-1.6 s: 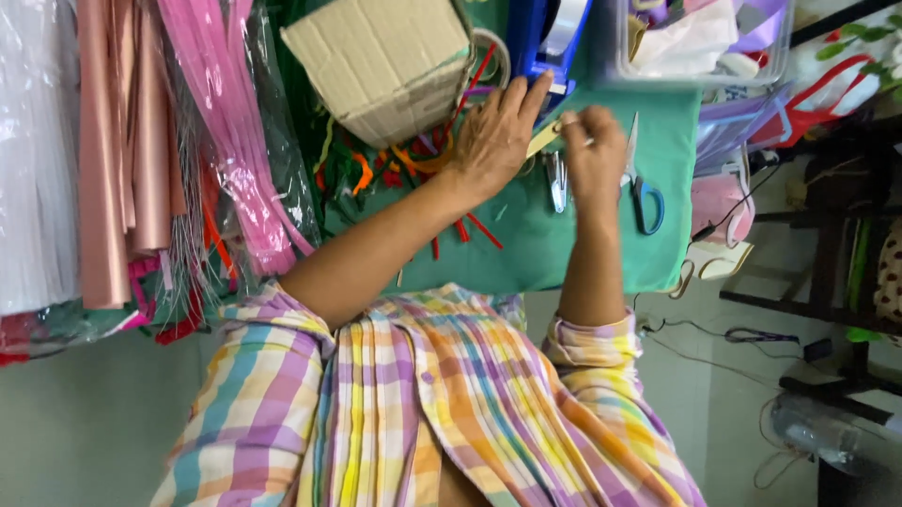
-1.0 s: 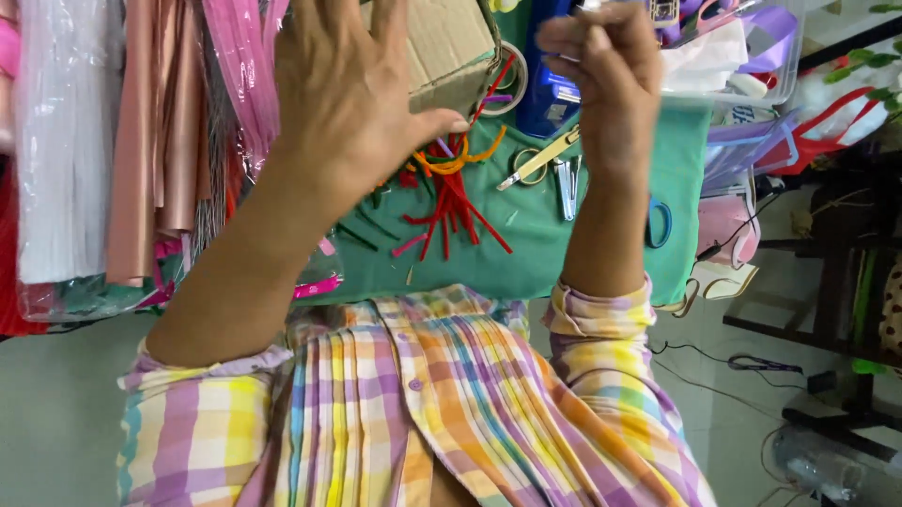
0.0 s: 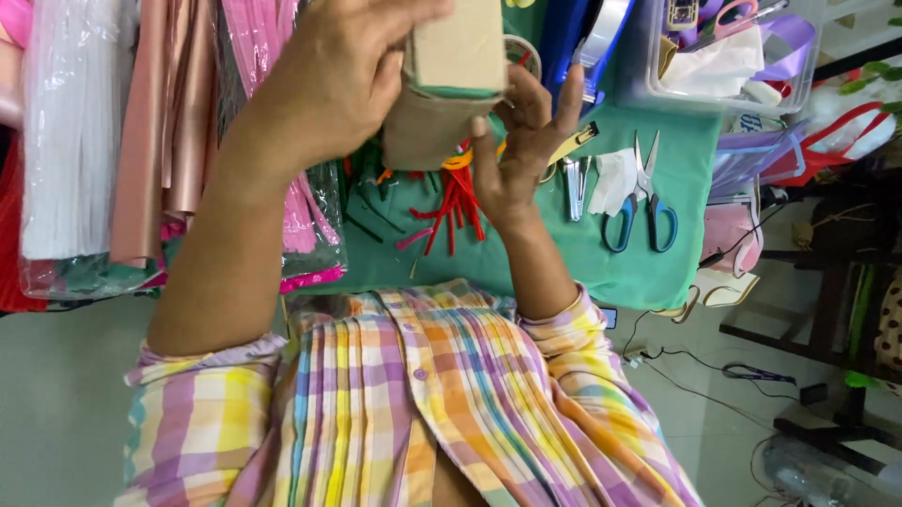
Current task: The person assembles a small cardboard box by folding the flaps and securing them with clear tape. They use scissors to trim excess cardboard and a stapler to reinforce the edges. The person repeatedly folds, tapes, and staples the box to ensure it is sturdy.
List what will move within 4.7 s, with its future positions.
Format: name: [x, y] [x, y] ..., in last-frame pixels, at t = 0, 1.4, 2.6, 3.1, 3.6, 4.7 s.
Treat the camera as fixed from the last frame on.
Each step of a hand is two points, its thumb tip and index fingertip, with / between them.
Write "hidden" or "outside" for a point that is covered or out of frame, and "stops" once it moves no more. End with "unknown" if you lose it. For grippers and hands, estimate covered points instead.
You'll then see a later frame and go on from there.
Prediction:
cardboard box with green foam inside: [444, 77] [462, 78] [466, 69] [464, 64] [464, 66] [470, 70]
strip of clear tape: hidden [462, 134] [457, 120] [461, 126] [459, 135] [444, 112]
right hand: [481, 119]/[578, 79] [468, 144]/[467, 140] [458, 132]/[456, 129] [463, 147]/[459, 137] [474, 145]/[455, 125] [462, 105]/[507, 10]

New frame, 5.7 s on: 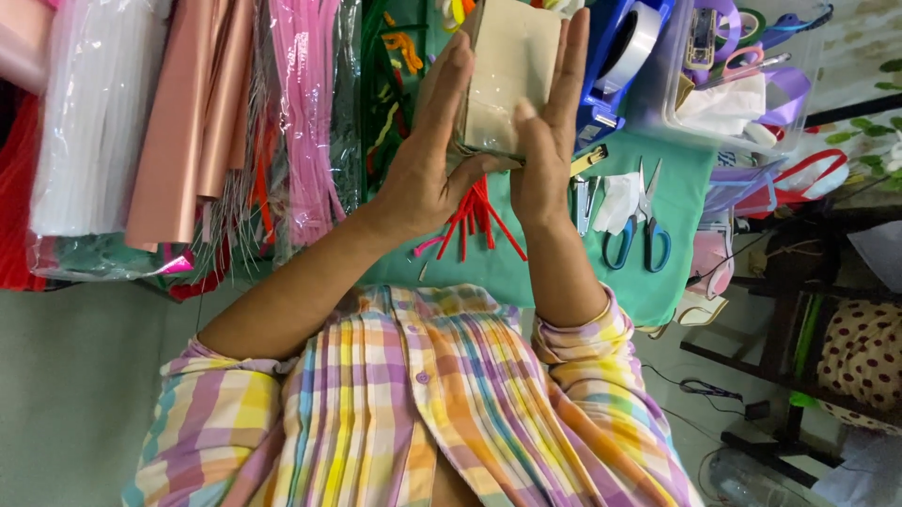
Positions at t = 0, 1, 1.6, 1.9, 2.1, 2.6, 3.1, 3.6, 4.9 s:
cardboard box with green foam inside: [505, 85] [512, 137] [533, 106] [462, 84] [414, 69] [463, 53] [477, 78] [462, 85] [462, 85]
left hand: [501, 145]/[473, 64] [481, 196]/[441, 80] [514, 172]/[508, 17] unknown
right hand: [519, 107]/[583, 19] [536, 200]/[632, 116] [688, 72]/[678, 11] [557, 81]/[519, 43] [479, 117]/[464, 84] [534, 102]/[529, 54] [530, 104]/[527, 60] [633, 98]/[623, 103] [607, 142]/[597, 158]

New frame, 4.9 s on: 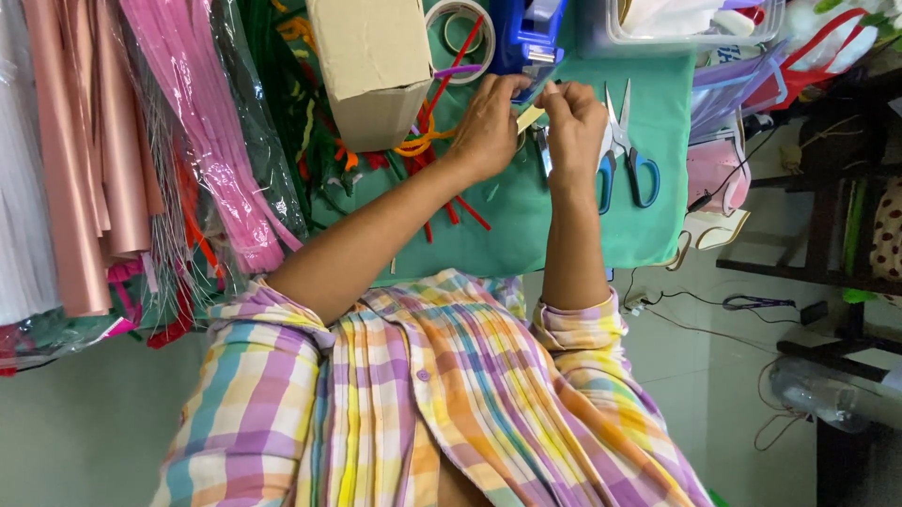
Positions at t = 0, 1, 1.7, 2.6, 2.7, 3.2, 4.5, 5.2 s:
cardboard box with green foam inside: [372, 68] [372, 68] [372, 68] [359, 75] [357, 76] [359, 71] [341, 55] [364, 62]
strip of clear tape: hidden [533, 75] [553, 93] [434, 93] [417, 100] [406, 90] [403, 43] [416, 42]
left hand: [509, 114]/[527, 81] [530, 80]/[524, 85] [513, 101]/[520, 92] unknown
right hand: [547, 86]/[542, 106] [533, 84]/[536, 103] [555, 86]/[553, 102] [453, 119]/[445, 149] [429, 117]/[422, 143] [417, 113]/[412, 137] [414, 96]/[417, 139] [427, 148]/[432, 161]

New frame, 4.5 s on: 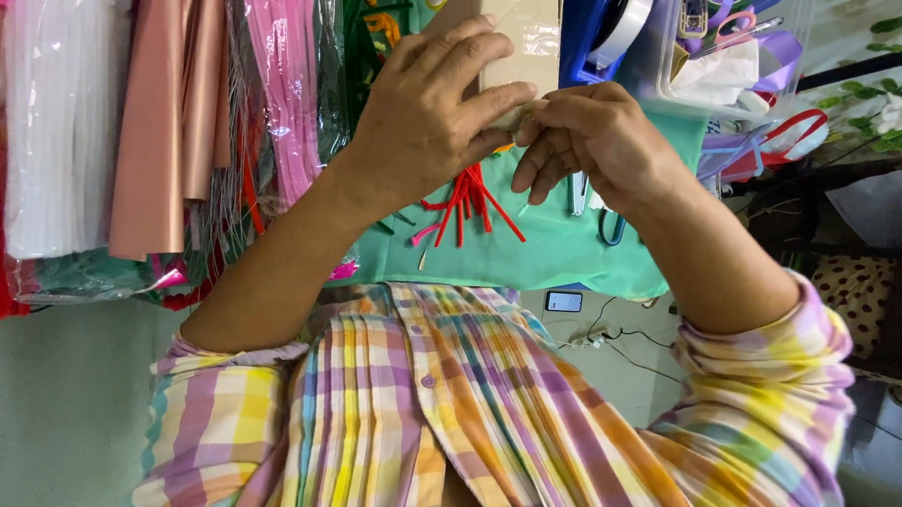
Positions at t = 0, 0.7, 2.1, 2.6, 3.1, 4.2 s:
strip of clear tape: [536, 59] [540, 61] [539, 55] [532, 30] [518, 32] [521, 28]
left hand: [525, 120]/[524, 86] [515, 138]/[523, 104] [523, 136]/[513, 100] [495, 143]/[517, 109] [515, 152]/[517, 83] [514, 131]/[528, 114]
right hand: [530, 108]/[522, 146] [525, 156]/[524, 168] [568, 123]/[572, 63] [510, 153]/[532, 60] [507, 144]/[516, 67] [494, 136]/[519, 63]

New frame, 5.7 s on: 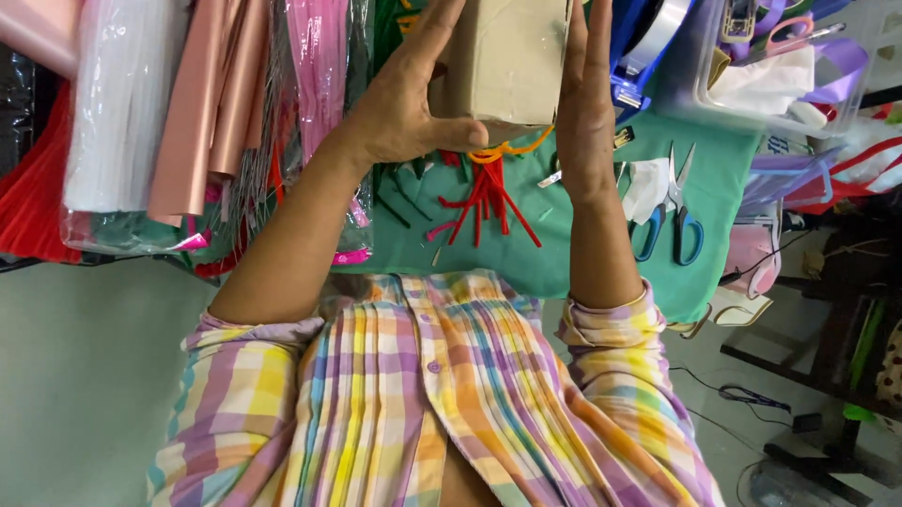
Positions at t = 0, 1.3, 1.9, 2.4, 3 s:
cardboard box with green foam inside: [507, 63] [459, 64] [401, 96] [416, 101] [493, 100]
left hand: [484, 142]/outside [470, 165]/outside [387, 86]/outside [280, 37]/[323, 6] [391, 122]/[357, 50]
right hand: [591, 106]/[609, 2] [492, 189]/[542, 75] [426, 180]/[445, 50] [609, 118]/[607, 37] [593, 146]/[596, 104]

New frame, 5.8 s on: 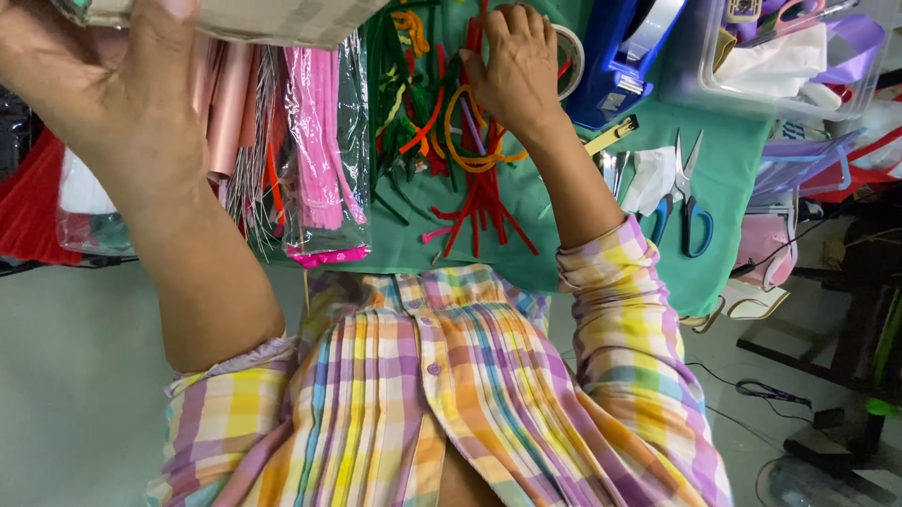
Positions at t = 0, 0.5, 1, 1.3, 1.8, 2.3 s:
cardboard box with green foam inside: hidden [363, 28] [476, 25] [477, 22] [490, 24] [499, 95]
white tape roll: [555, 62] [527, 69] [525, 79] [525, 79] hidden hidden
right hand: [466, 50]/[485, 23] [522, 28]/[508, 20] [573, 49]/outside [546, 29]/outside [525, 58]/outside [550, 0]/outside

